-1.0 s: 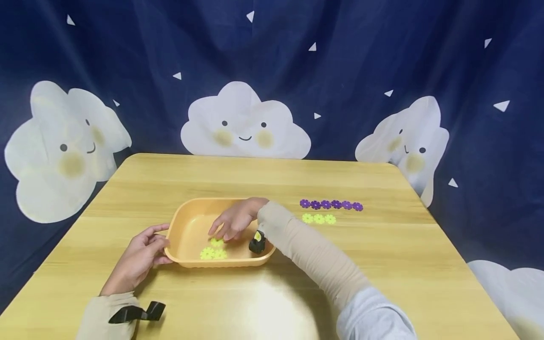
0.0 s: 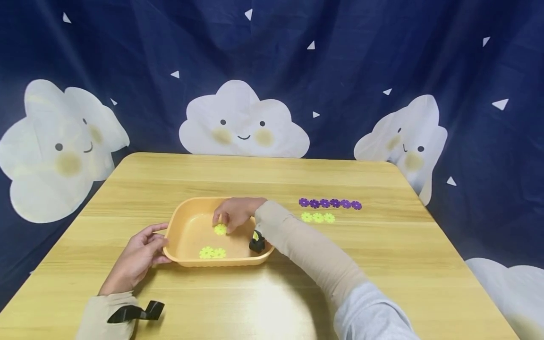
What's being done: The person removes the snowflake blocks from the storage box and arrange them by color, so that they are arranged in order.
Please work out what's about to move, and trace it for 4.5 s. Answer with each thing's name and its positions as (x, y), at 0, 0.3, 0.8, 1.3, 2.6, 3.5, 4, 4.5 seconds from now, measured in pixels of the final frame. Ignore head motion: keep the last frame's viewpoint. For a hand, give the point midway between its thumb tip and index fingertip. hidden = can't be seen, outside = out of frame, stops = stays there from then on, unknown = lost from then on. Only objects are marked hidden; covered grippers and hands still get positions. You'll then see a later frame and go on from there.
yellow snowflake block: (220, 230) (221, 231) (222, 229) (230, 218) (283, 190) (314, 195) (326, 197) (334, 198)
right hand: (218, 230) (217, 233) (221, 230) (226, 219) (281, 191) (312, 197) (324, 200) (332, 200)

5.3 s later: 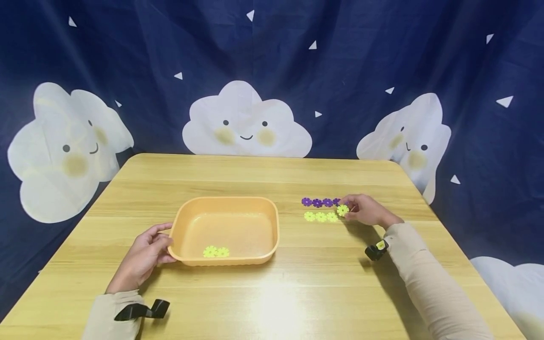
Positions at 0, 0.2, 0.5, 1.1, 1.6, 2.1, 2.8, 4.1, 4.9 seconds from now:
right hand: (342, 211) (342, 214) (341, 216) (342, 218) (331, 209) (310, 206) (280, 196) (214, 222) (204, 227)

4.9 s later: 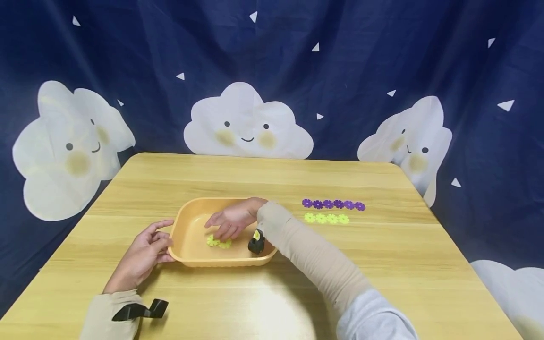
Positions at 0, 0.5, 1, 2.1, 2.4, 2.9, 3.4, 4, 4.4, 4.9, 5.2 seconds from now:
yellow snowflake block: (224, 244) (226, 232) (226, 231) (227, 230) (228, 227) (236, 217) (254, 207) (285, 203) (302, 208) (318, 210) (328, 210)
right hand: (204, 227) (209, 221) (220, 227) (228, 231) (227, 227) (232, 217) (252, 209) (282, 205) (300, 209) (317, 211) (327, 211)

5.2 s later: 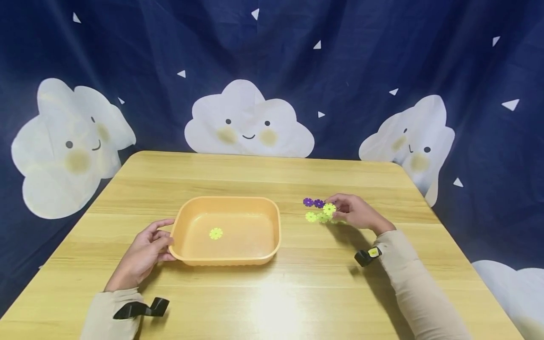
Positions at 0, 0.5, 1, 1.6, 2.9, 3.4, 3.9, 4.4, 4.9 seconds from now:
yellow snowflake block: (329, 210) (340, 207) (349, 211) (355, 216) hidden hidden hidden (355, 220) (355, 220)
right hand: (328, 211) (339, 208) (349, 212) (355, 217) (342, 214) (317, 209) (291, 201) (263, 197) (242, 201)

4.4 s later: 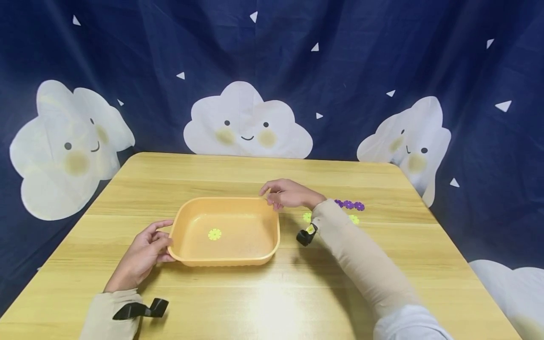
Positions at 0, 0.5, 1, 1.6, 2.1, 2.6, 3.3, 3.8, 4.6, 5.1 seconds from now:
yellow snowflake block: (215, 234) (215, 234) (215, 234) (215, 234) (215, 235) (215, 234) (219, 229) (229, 217) (251, 203) (271, 195)
right hand: (262, 197) (241, 201) (224, 217) (216, 231) (213, 236) (214, 236) (216, 231) (226, 220) (247, 205) (267, 199)

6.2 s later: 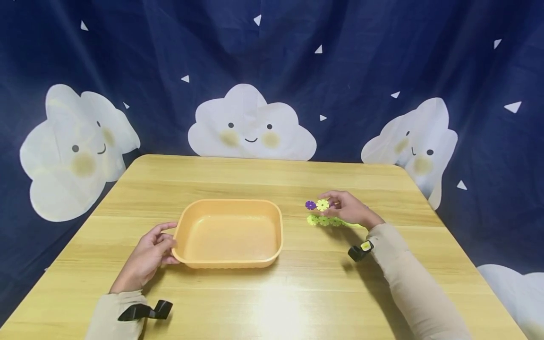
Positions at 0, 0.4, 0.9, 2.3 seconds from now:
yellow snowflake block: (322, 205) (338, 209) (358, 213) (369, 221)
right hand: (320, 207) (335, 211) (357, 215) (369, 221)

